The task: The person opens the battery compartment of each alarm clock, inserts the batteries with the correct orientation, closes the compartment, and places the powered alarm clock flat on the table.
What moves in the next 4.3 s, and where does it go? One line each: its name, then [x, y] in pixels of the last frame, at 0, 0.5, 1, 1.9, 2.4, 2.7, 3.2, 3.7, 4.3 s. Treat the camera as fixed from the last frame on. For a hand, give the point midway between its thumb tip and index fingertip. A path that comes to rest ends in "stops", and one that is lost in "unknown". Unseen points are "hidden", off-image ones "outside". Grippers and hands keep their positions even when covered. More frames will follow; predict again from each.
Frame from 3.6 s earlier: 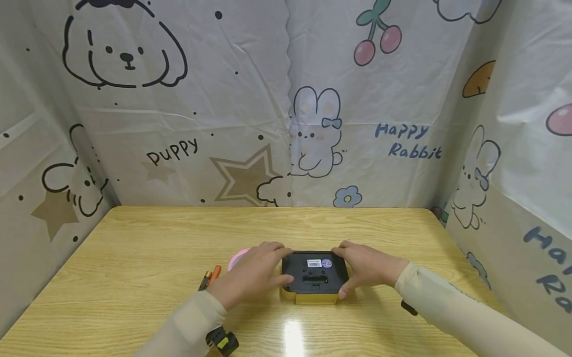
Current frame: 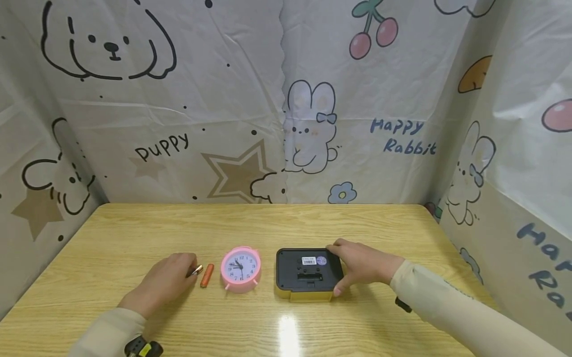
black and gold battery: [194, 272] [190, 266] [201, 264] [235, 262] [252, 264] [255, 264] [260, 260] [269, 260] [282, 262]
left hand: [194, 271] [194, 266] [207, 263] [233, 261] [249, 262] [253, 262] [257, 259] [267, 258] [279, 261]

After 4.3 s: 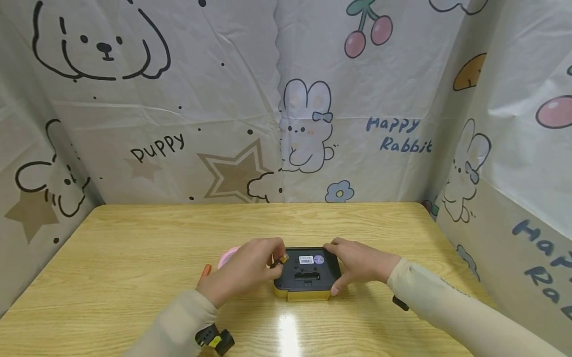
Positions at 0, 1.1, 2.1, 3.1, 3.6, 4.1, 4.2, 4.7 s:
black and gold battery: [279, 262] [303, 267] [301, 270] [298, 273] [300, 273] [304, 275] stops
left hand: [276, 260] [299, 267] [300, 272] [294, 272] stops

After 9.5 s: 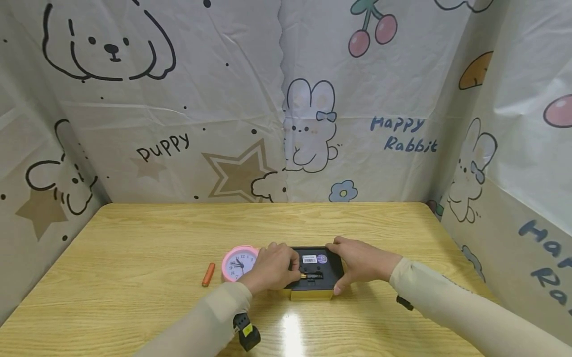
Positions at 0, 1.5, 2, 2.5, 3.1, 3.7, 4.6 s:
left hand: [291, 272] [294, 272] [300, 269] [300, 270] [298, 271] [292, 257] [284, 263]

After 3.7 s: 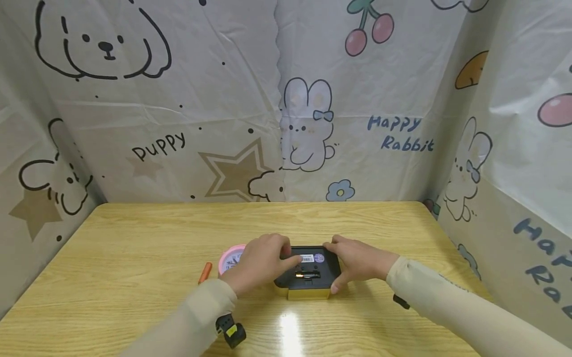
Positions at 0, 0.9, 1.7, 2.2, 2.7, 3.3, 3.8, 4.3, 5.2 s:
left hand: [289, 257] [281, 262] stops
right hand: [318, 264] [318, 264] [318, 264] [318, 263] [321, 259] [339, 251] [350, 266] [354, 272] [353, 272]

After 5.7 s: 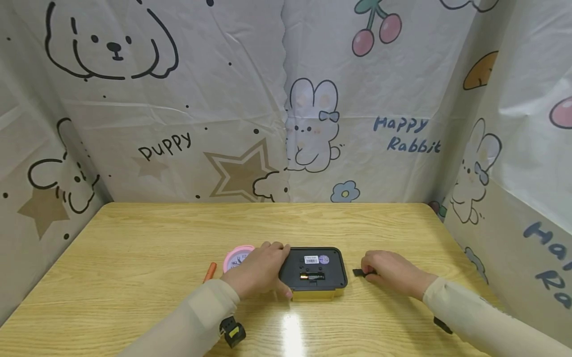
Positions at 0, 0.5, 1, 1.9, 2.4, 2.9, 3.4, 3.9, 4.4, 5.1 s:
black plastic battery cover: [362, 273] [362, 272] [361, 271] [358, 257] [350, 256] [342, 265] [335, 271] [331, 273] [325, 275] [315, 274]
right hand: [357, 273] [358, 273] [358, 270] [356, 258] [349, 258] [342, 266] [336, 271] [331, 274] [324, 275] [316, 276]

